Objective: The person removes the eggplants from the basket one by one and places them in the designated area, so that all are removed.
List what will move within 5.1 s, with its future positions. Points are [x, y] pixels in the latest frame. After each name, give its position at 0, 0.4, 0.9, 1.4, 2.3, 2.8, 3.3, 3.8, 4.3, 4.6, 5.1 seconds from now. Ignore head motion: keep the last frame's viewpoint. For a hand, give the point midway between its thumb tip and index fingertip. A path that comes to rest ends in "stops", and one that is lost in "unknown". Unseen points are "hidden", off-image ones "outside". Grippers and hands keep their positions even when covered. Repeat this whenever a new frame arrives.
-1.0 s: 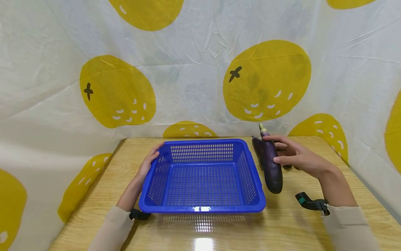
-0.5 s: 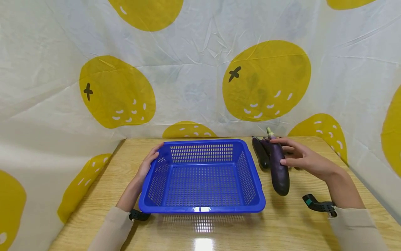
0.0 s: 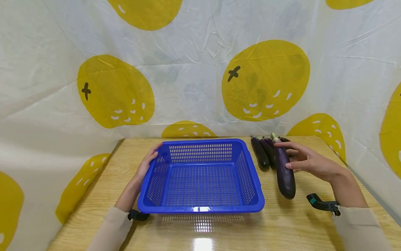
long purple eggplant: [284, 169] [286, 175] [287, 183] [284, 190] [288, 198] stops
right hand: [287, 155] [287, 163] [287, 170] [287, 174] [285, 180] [286, 181] [285, 180] [284, 179] [283, 178] stops

